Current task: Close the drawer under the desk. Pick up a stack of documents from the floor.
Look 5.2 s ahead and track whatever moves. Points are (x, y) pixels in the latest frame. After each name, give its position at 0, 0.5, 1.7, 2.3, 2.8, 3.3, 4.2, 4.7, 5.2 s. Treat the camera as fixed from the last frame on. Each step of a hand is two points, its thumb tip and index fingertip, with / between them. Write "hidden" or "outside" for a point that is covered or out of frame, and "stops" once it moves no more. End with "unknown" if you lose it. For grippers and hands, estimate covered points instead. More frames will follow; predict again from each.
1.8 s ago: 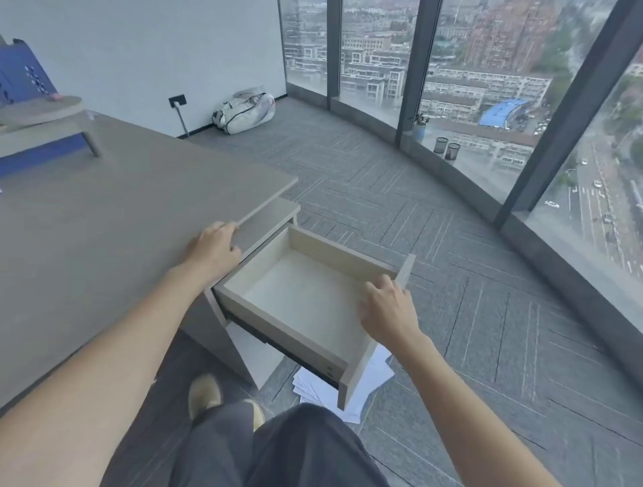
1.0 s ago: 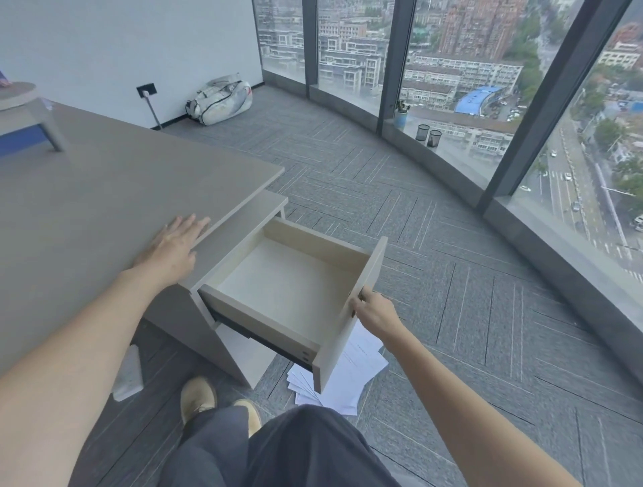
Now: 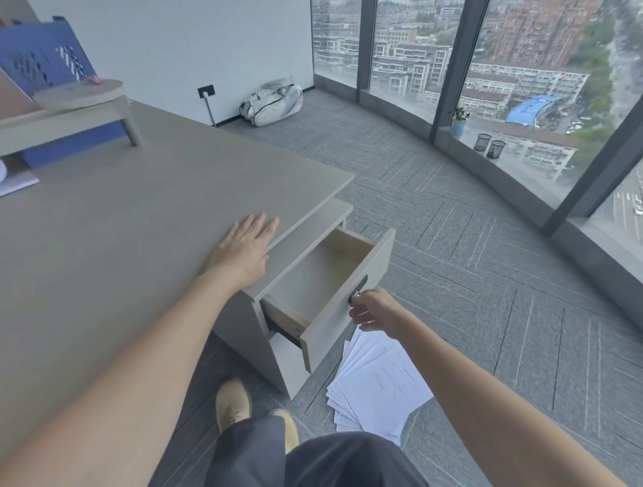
grey wooden drawer with lock: (337, 291) (320, 281) (306, 272) stops
stack of white printed documents: (378, 385) (378, 385) (378, 385) (378, 385) (378, 385) (378, 385) (385, 374) (381, 377) (378, 376)
left hand: (264, 248)/(272, 211) (263, 247)/(272, 210) (261, 248)/(272, 211) (265, 259)/(272, 215) (351, 286)/(353, 271) (374, 329)/(369, 322) (353, 372)/(348, 368) (350, 381)/(340, 370) (350, 384)/(345, 379)
right hand: (354, 302)/(353, 307) (328, 286)/(329, 292) (318, 278)/(313, 284) (312, 275)/(319, 270) (402, 306)/(403, 297) (428, 337)/(431, 329) (402, 394)/(407, 395) (396, 393)/(411, 384) (403, 389)/(410, 385)

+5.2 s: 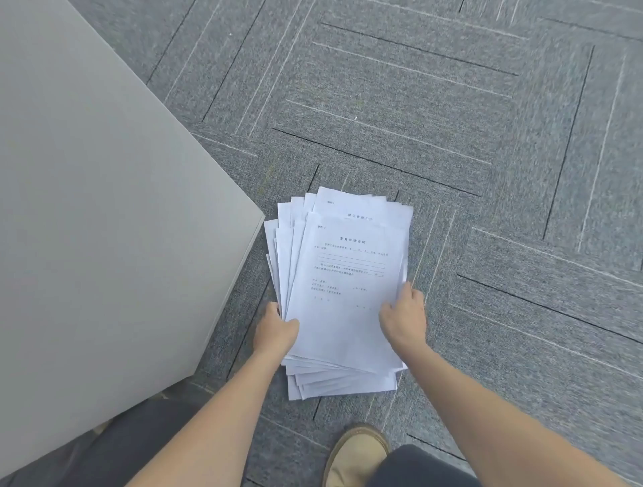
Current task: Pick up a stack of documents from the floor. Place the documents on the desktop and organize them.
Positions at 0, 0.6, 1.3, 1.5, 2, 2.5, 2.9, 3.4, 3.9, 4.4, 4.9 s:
stack of white printed documents: (342, 291) (341, 294) (344, 287) (362, 234) hidden hidden hidden hidden hidden hidden hidden
left hand: (292, 323)/(285, 312) (299, 321)/(298, 311) (299, 311)/(309, 289) (300, 279)/(311, 259) unknown
right hand: (390, 308)/(400, 292) (391, 321)/(391, 314) (394, 300)/(390, 298) (415, 271)/(406, 252) unknown

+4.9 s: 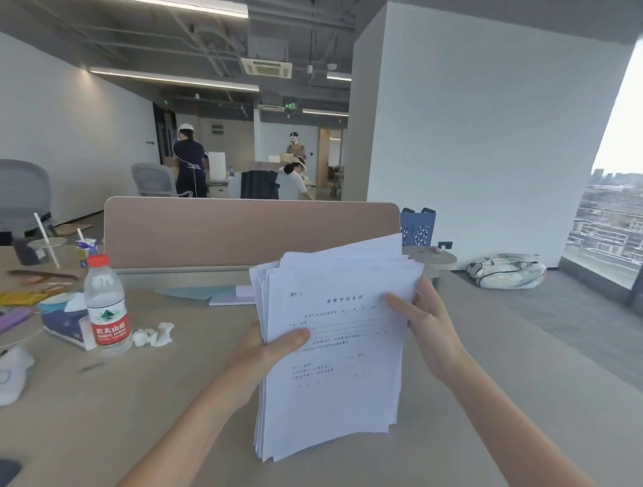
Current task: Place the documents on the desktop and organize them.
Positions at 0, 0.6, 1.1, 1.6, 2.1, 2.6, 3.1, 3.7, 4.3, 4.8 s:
stack of white printed documents: (334, 348) (340, 370) (338, 366) (337, 342) (333, 335) (332, 340) (333, 327) (399, 339) (455, 335) (470, 329)
left hand: (308, 333)/(316, 315) (308, 341)/(320, 327) (311, 373)/(315, 361) (305, 343)/(308, 342) (307, 353)/(306, 353) (300, 362)/(303, 361) (309, 353)/(312, 349) (361, 335)/(365, 347) (425, 327)/(428, 332) (449, 318)/(446, 324)
right hand: (387, 295)/(387, 269) (386, 292)/(407, 239) (388, 317)/(395, 287) (376, 318)/(381, 297) (376, 335)/(375, 320) (369, 354)/(368, 341) (371, 372)/(370, 349) (449, 367)/(437, 357) (502, 343)/(491, 337) (517, 332)/(508, 326)

